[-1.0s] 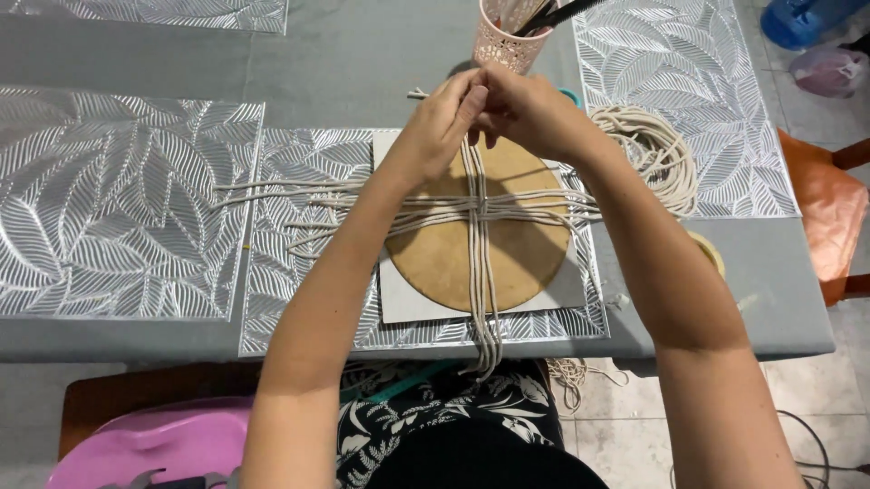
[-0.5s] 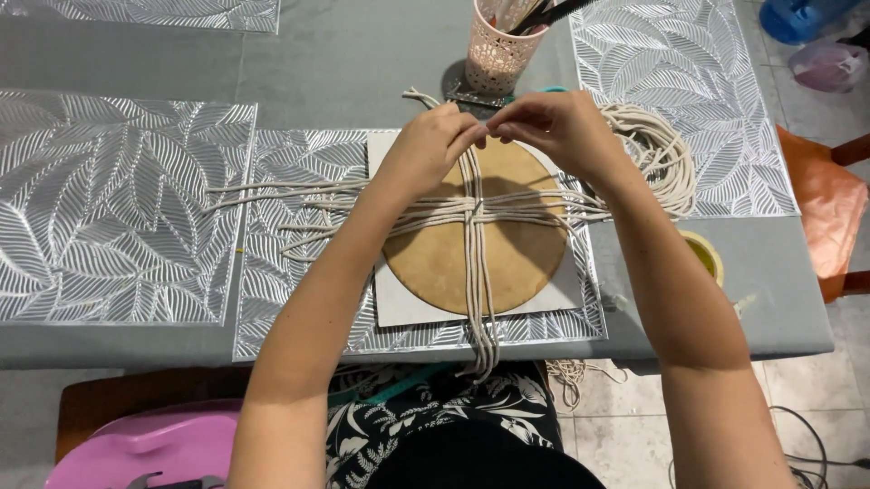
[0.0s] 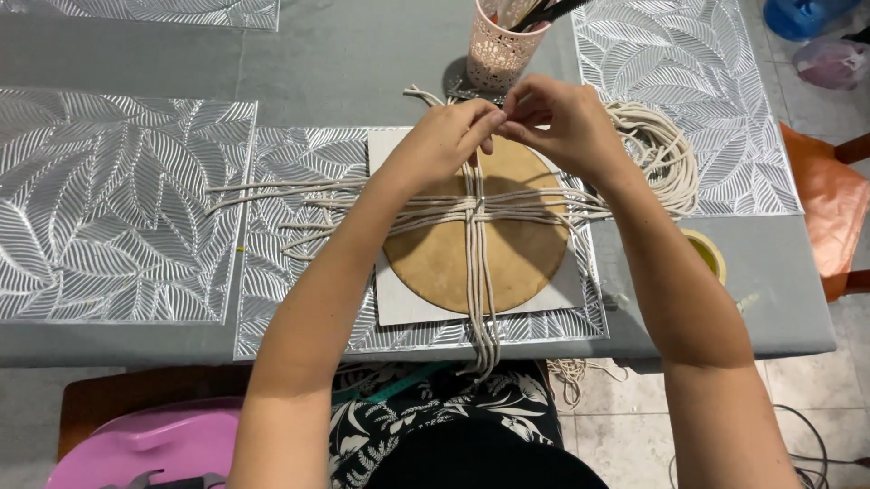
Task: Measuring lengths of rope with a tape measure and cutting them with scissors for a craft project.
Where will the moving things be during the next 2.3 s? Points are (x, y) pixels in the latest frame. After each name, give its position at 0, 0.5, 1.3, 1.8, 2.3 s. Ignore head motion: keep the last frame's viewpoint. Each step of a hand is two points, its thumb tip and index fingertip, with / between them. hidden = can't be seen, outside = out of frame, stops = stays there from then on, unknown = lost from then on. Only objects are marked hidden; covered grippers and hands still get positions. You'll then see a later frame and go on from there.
teal-handled scissors: (532, 103) (532, 103) (556, 218) (533, 179) (566, 120)
length of cream rope: (495, 124) (488, 123) (508, 127) (516, 141) (441, 141)
left hand: (503, 115)/(502, 129) (485, 121)/(484, 141) (508, 135)/(510, 132) (517, 149)/(522, 147) (469, 105)/(475, 113)
right hand: (496, 134)/(508, 115) (559, 88)/(546, 87) (559, 229)/(544, 265) (528, 179)/(513, 207) (553, 135)/(584, 141)

